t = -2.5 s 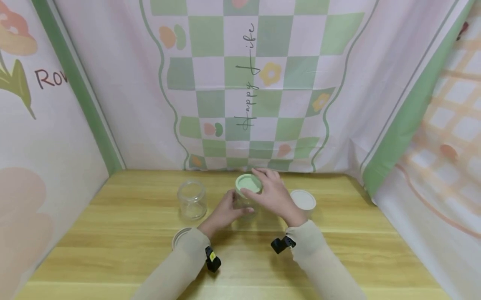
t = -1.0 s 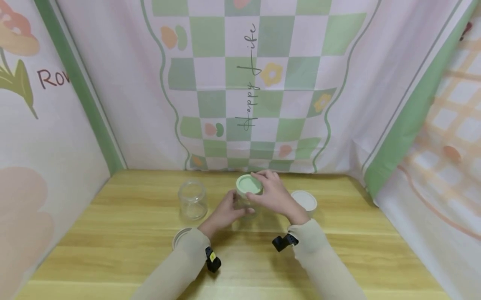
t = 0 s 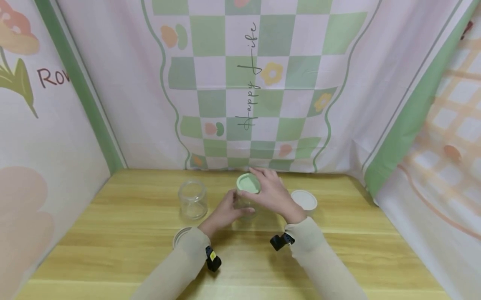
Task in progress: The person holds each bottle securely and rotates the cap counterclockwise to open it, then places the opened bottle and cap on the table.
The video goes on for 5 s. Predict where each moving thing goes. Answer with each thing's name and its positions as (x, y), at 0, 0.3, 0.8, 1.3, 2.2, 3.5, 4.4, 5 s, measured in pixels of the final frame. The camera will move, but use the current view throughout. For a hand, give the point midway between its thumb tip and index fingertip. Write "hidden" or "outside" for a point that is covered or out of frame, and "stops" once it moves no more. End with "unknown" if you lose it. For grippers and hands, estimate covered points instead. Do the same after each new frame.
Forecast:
light green jar lid: (249, 184) (249, 183) (249, 184) (249, 181) (254, 188) (257, 228) (249, 243) (248, 244)
right hand: (254, 180) (255, 182) (255, 181) (255, 179) (258, 184) (264, 224) (259, 240) (259, 244)

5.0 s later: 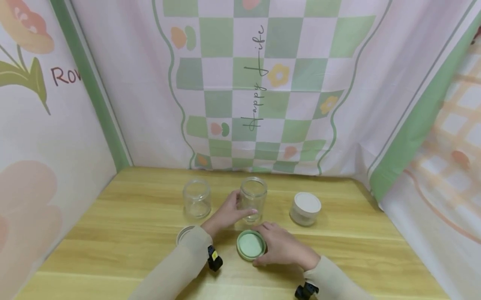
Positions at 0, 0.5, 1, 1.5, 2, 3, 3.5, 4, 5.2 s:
right hand: (262, 245) (262, 239) (273, 221) (281, 212) (289, 208) (318, 202) (316, 198) stops

